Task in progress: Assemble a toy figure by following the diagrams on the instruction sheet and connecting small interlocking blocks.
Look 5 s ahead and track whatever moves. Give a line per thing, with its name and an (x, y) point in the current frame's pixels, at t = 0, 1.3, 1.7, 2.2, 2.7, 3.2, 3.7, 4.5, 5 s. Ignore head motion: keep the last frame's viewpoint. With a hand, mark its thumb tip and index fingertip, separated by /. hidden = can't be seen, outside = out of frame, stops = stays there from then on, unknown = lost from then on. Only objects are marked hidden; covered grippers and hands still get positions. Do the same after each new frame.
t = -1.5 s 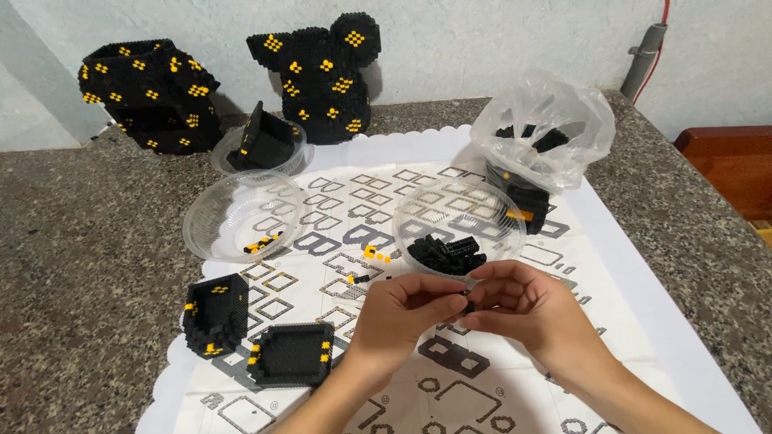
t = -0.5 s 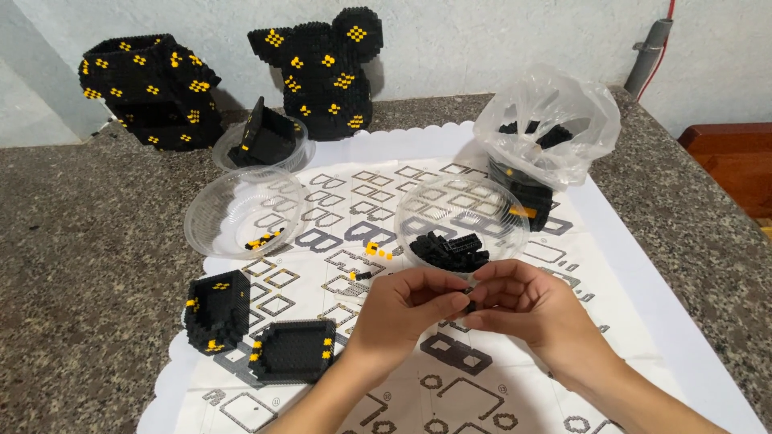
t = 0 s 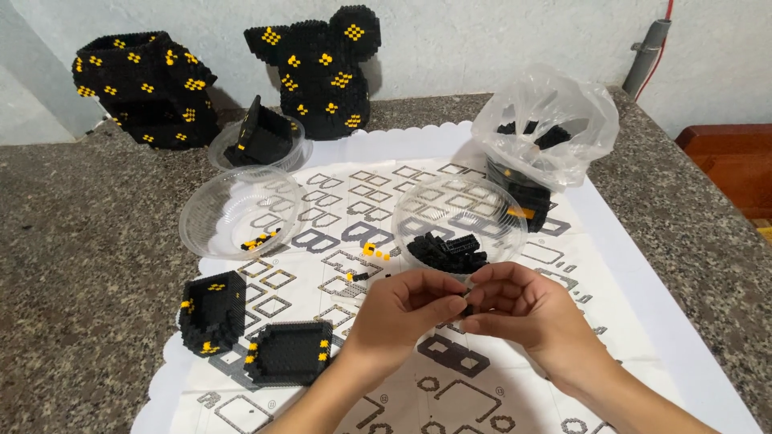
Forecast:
left hand: (462, 303)/(462, 290) (463, 304)/(463, 294) (459, 302)/(460, 291) (458, 299)/(459, 290) (459, 302)/(460, 294) (458, 304)/(456, 296) (458, 304)/(458, 295) (457, 294)/(463, 286) (453, 289)/(456, 276)

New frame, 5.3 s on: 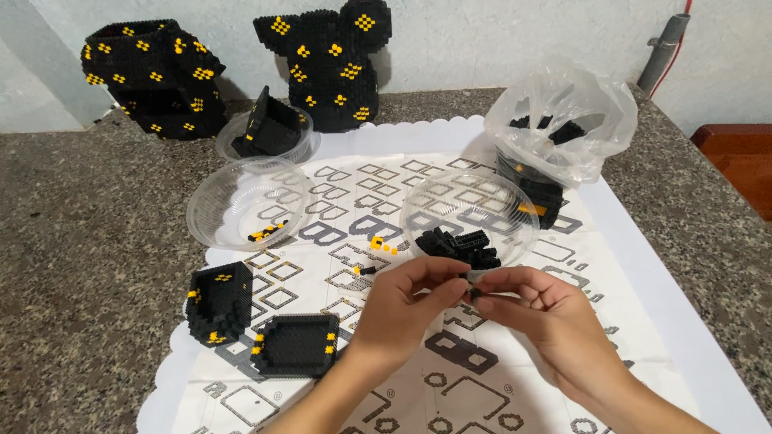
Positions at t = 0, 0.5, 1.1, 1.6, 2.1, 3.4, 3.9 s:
right hand: (481, 310)/(481, 283) (481, 311)/(482, 286) (480, 313)/(480, 282) (484, 314)/(482, 272) (482, 315)/(477, 268) stops

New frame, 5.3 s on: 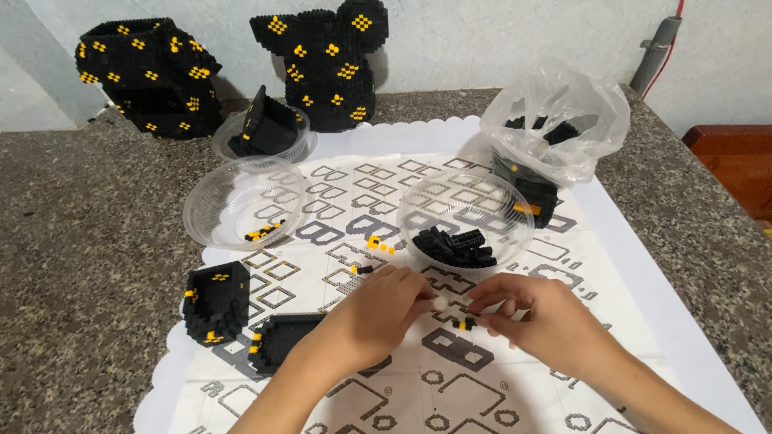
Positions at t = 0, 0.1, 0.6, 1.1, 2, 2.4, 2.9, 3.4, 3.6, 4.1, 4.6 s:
small white plastic hammer: (439, 305) (451, 306) (462, 300) (470, 310) (463, 323) (455, 322) (455, 325) (452, 309) (464, 322) (461, 308) (459, 320)
left hand: (434, 302)/(427, 307) (438, 306)/(437, 316) (449, 305)/(447, 316) (462, 315)/(458, 322) (450, 327)/(449, 335) (455, 324)/(444, 333) (441, 327)/(441, 335) (447, 314)/(437, 327) (456, 328)/(454, 331) (462, 311)/(452, 321) (457, 324)/(453, 332)
right hand: (486, 321)/(470, 304) (492, 319)/(473, 308) (472, 327)/(467, 308) (471, 320)/(468, 305) (476, 323)/(467, 307) (477, 323)/(467, 308) (474, 321)/(463, 306) stops

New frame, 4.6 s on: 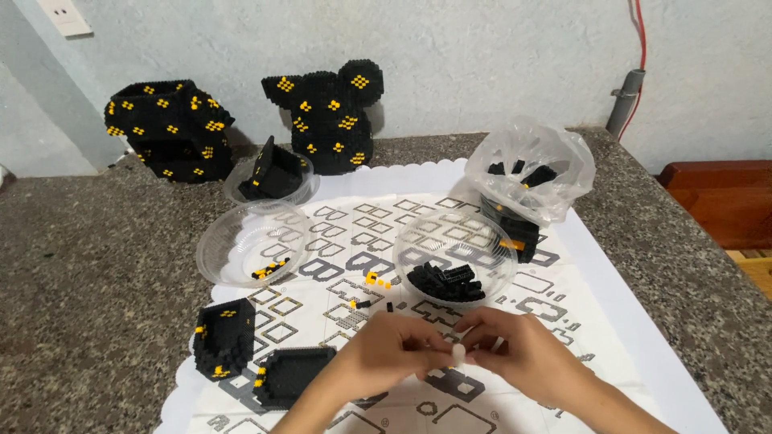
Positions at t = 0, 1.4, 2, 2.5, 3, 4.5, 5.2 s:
small black and yellow block assembly: hidden (444, 331) (444, 344) (452, 353) (450, 353) (450, 356) (436, 320)
clear plastic bowl of loose black blocks: (456, 258) (456, 258) (465, 263) (475, 274) (476, 276) (471, 273) (450, 249)
left hand: (455, 357)/(451, 365) (448, 341)/(453, 334) (443, 347)/(447, 337) (448, 357)/(451, 352) (448, 356)/(451, 352) (446, 362)/(450, 355) (436, 326)/(438, 319)
right hand: (468, 355)/(458, 337) (467, 336)/(466, 328) (488, 319)/(482, 303) (492, 318)/(481, 291) (488, 322)/(474, 295) (477, 326)/(467, 303) (480, 315)/(474, 315)

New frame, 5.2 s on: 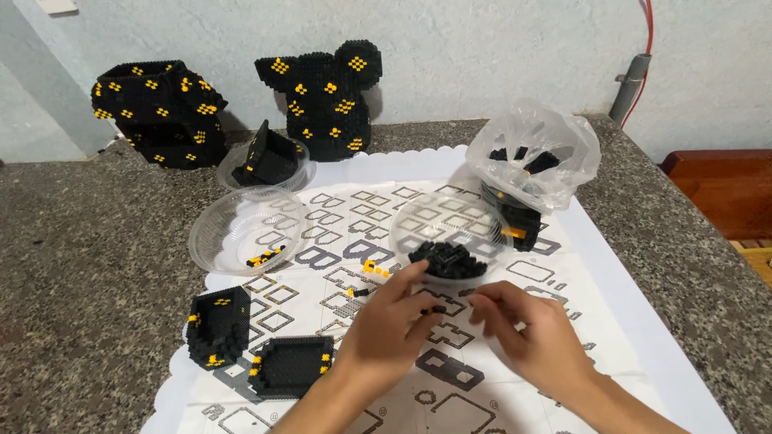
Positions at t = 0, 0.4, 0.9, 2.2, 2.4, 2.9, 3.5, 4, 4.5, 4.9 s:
small black and yellow block assembly: (434, 310) (436, 315) (451, 321) (447, 303) stops
tiny black block: hidden (471, 301) (465, 305) (460, 304) (459, 304) (458, 303) (457, 308) (457, 308) (457, 309) hidden
left hand: (434, 316)/(436, 309) (441, 321)/(441, 311) (454, 325)/(462, 319) (452, 310)/(455, 296) (448, 306)/(456, 296) (445, 303)/(454, 291) (446, 303)/(454, 286) (447, 303)/(453, 292) (448, 304)/(453, 294) (450, 306)/(456, 298)
right hand: (478, 305)/(472, 305) (478, 298)/(467, 305) (481, 310)/(458, 302) (470, 310)/(458, 303) (471, 309)/(458, 303) (466, 315)/(456, 297) (467, 318)/(458, 303) (465, 319)/(457, 305) (466, 319)/(462, 292) (466, 322)/(461, 298)

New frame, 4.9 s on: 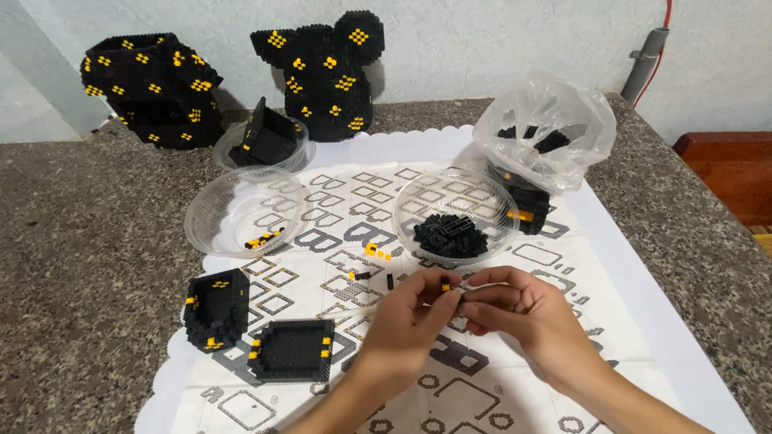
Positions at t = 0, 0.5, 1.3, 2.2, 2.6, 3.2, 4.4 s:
small black and yellow block assembly: (451, 288) (451, 308) (453, 317) (450, 327) stops
small white plastic hammer: hidden hidden (458, 286) (459, 301) (465, 303) (456, 311) (453, 318)
left hand: (453, 294)/(459, 286) (407, 297)/(415, 285) (445, 294)/(449, 298) (450, 306)/(456, 314) (453, 308)/(460, 316) (448, 317)/(449, 316) (441, 323)/(446, 320)
right hand: (469, 311)/(465, 286) (465, 321)/(454, 310) (472, 312)/(463, 310) (470, 314)/(453, 302) (469, 313)/(457, 308) (470, 315)/(455, 295) (473, 318)/(453, 295)

